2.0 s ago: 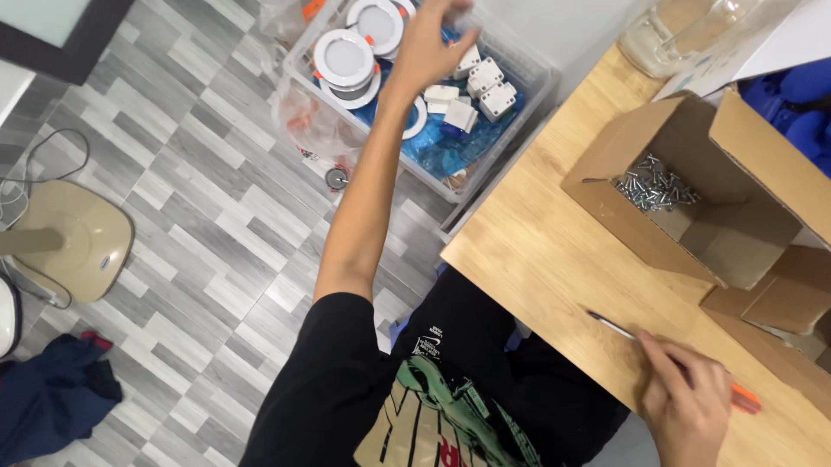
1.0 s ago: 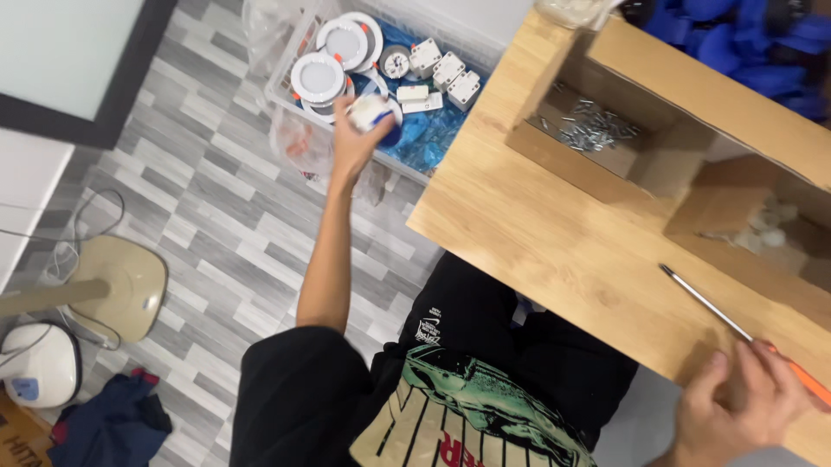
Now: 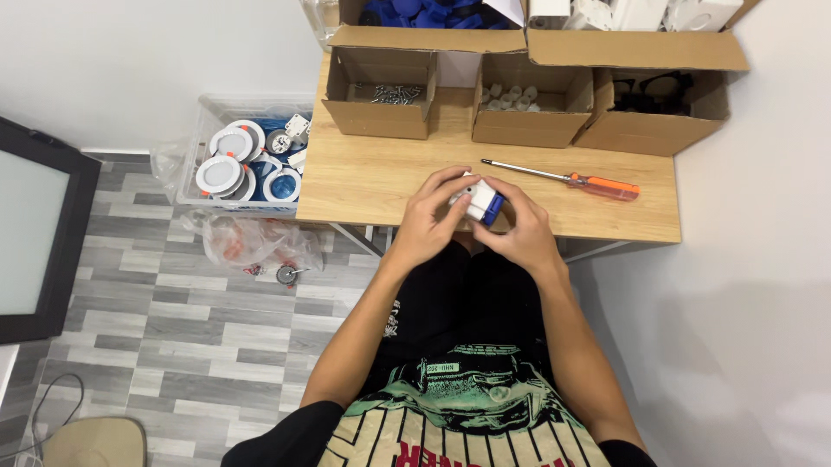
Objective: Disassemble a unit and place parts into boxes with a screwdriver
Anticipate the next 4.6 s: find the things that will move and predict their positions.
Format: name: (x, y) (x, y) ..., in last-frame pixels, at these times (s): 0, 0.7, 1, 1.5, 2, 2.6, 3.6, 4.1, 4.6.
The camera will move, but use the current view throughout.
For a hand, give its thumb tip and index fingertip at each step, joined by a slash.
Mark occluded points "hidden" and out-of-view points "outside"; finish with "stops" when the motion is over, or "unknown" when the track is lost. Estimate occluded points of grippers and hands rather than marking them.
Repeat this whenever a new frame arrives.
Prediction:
white and blue plastic unit: (479, 200) (472, 191) (471, 187) (473, 186) (473, 184) (474, 186) (482, 169) (471, 179) (466, 175)
orange-handled screwdriver: (562, 178) (562, 178) (562, 178) (562, 178) (562, 178) (562, 178) (562, 178) (559, 180) (584, 241)
left hand: (466, 197)/(478, 176) (482, 204)/(476, 164) (481, 206)/(461, 188) (481, 204)/(459, 188) (480, 203)/(455, 173) (470, 192)/(471, 166) (500, 179)/(501, 156) (487, 212)/(486, 178) (485, 209)/(478, 172)
right hand: (469, 224)/(485, 181) (468, 222)/(483, 177) (467, 223)/(482, 179) (466, 223)/(482, 179) (469, 223)/(483, 180) (471, 223)/(485, 180) (477, 224)/(496, 178) (582, 199)/(594, 182) (630, 255)/(634, 247)

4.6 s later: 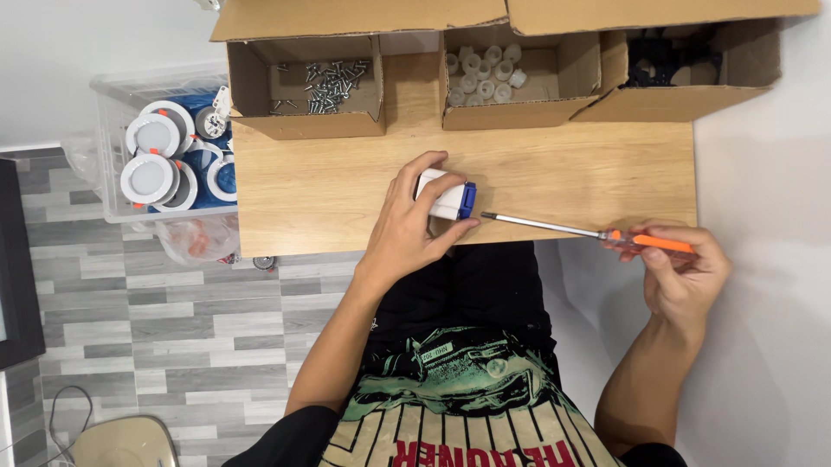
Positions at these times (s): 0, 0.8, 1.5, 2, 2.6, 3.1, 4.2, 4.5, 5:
orange-handled screwdriver: (593, 233) (576, 235) (572, 235) (572, 239) (572, 238) (574, 234) (577, 238) stops
left hand: (476, 222)/(461, 178) (473, 222)/(460, 178) (471, 222)/(457, 180) (471, 222)/(457, 179) (469, 221)/(457, 179) (455, 226)/(457, 179) stops
right hand: (649, 248)/(653, 235) (632, 242)/(628, 230) (615, 255)/(622, 240) (618, 246)/(613, 236) (625, 235)/(610, 236) (614, 254)/(623, 233) (620, 258)/(628, 247) (620, 261)/(625, 233) (613, 269)/(628, 262)

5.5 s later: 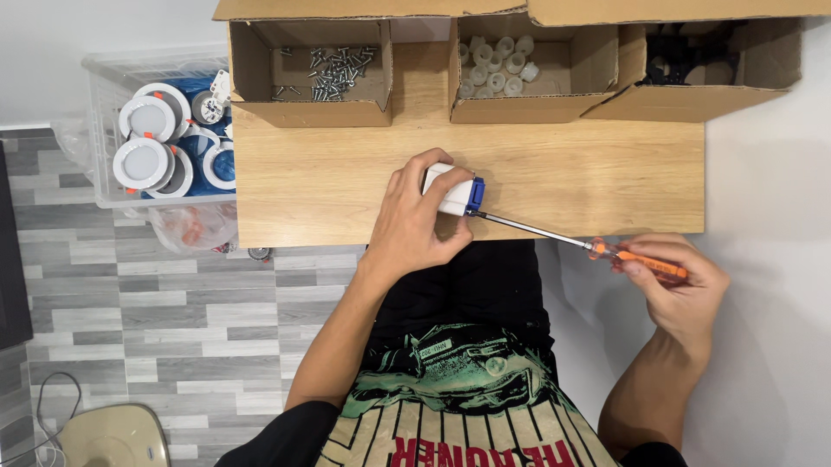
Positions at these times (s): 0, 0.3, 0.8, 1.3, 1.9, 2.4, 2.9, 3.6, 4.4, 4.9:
white and blue plastic unit: (454, 189) (454, 189) (455, 189) (455, 190) (457, 190) (459, 187) (455, 193) (461, 199) (454, 206) (454, 207)
orange-handled screwdriver: (584, 244) (586, 240) (586, 240) (586, 241) (591, 240) (599, 243) (607, 234) (606, 225) (585, 236) (583, 239)
left hand: (461, 224)/(468, 175) (461, 224)/(468, 175) (462, 225)/(468, 175) (465, 221)/(468, 175) (475, 215)/(470, 176) (483, 222)/(479, 215) (369, 70)/(330, 83) (486, 231)/(471, 179) (483, 239)/(473, 199) (485, 238)/(472, 199)
right hand: (626, 262)/(635, 249) (628, 265)/(643, 236) (623, 266)/(641, 251) (626, 263)/(637, 254) (631, 268)/(643, 267) (638, 271)/(656, 270) (650, 259)/(665, 247) (662, 249)/(666, 235) (649, 248)/(646, 238) (652, 241)/(630, 236)

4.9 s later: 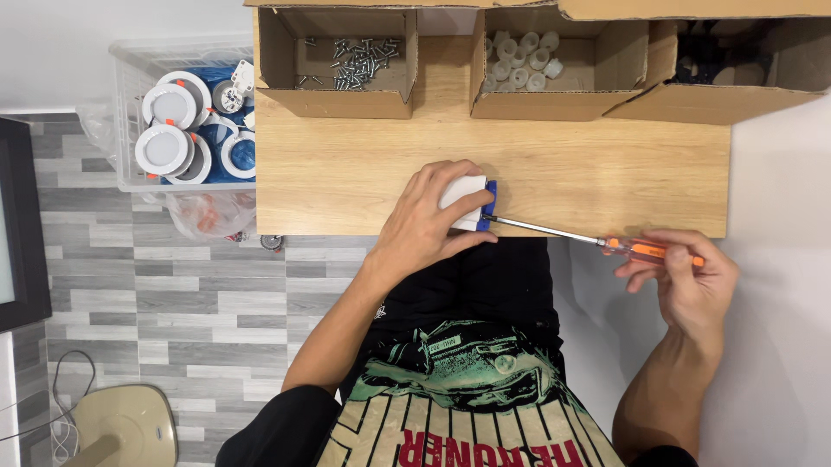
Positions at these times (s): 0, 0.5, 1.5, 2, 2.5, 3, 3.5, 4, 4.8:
left hand: (498, 236)/(487, 196) (496, 234)/(487, 198) (498, 233)/(487, 197) (496, 234)/(487, 196) (497, 234)/(487, 196) (489, 229)/(488, 197) (479, 223)/(489, 198) stops
right hand: (668, 246)/(645, 241) (643, 266)/(651, 250) (653, 245)/(636, 230) (635, 260)/(635, 234) (629, 267)/(645, 252) (631, 263)/(642, 254) (638, 256)/(638, 248) (647, 243)/(630, 246) (639, 266)/(646, 257)

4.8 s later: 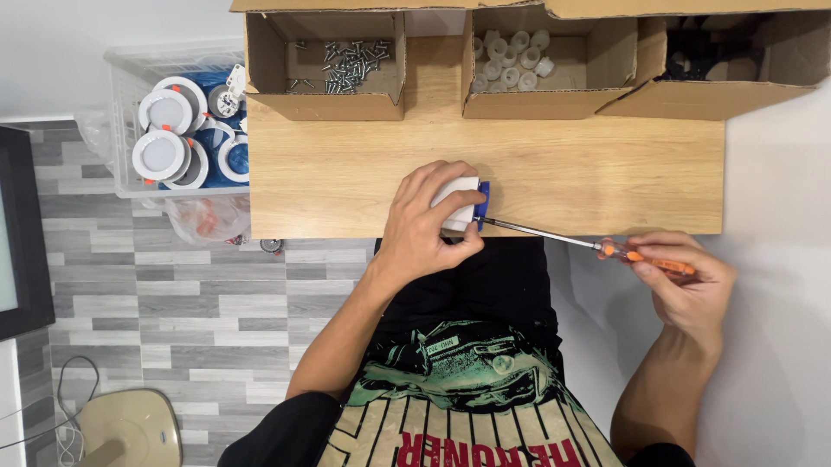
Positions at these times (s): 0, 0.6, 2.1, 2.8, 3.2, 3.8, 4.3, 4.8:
orange-handled screwdriver: (592, 245) (592, 247) (616, 234) (617, 238) (603, 243) (595, 245) (587, 245) (586, 244)
left hand: (472, 222)/(478, 201) (473, 222)/(479, 203) (471, 206)/(453, 173) (495, 224)/(472, 196) (489, 223)/(478, 205) (488, 229)/(486, 209) stops
right hand: (635, 264)/(642, 255) (647, 252)/(635, 241) (655, 268)/(670, 249) (693, 255)/(684, 242) (677, 261)/(670, 246) (666, 244)/(649, 249) (645, 252)/(627, 248) (627, 270)/(638, 247)

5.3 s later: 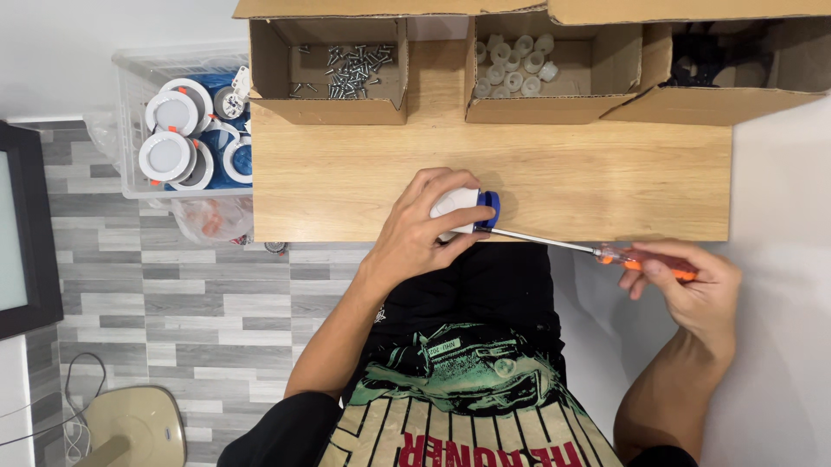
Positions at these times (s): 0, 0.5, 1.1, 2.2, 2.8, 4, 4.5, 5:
left hand: (490, 233)/(491, 213) (490, 232)/(492, 214) (491, 232)/(492, 214) (472, 226)/(490, 215) (470, 228)/(490, 216) (470, 226)/(490, 214) (472, 228)/(489, 214) (480, 224)/(488, 215)
right hand: (645, 263)/(639, 247) (650, 266)/(643, 241) (639, 264)/(644, 235) (637, 266)/(653, 252) (638, 266)/(654, 255) (653, 262)/(662, 246) (659, 257)/(657, 245) (667, 272)/(674, 263)

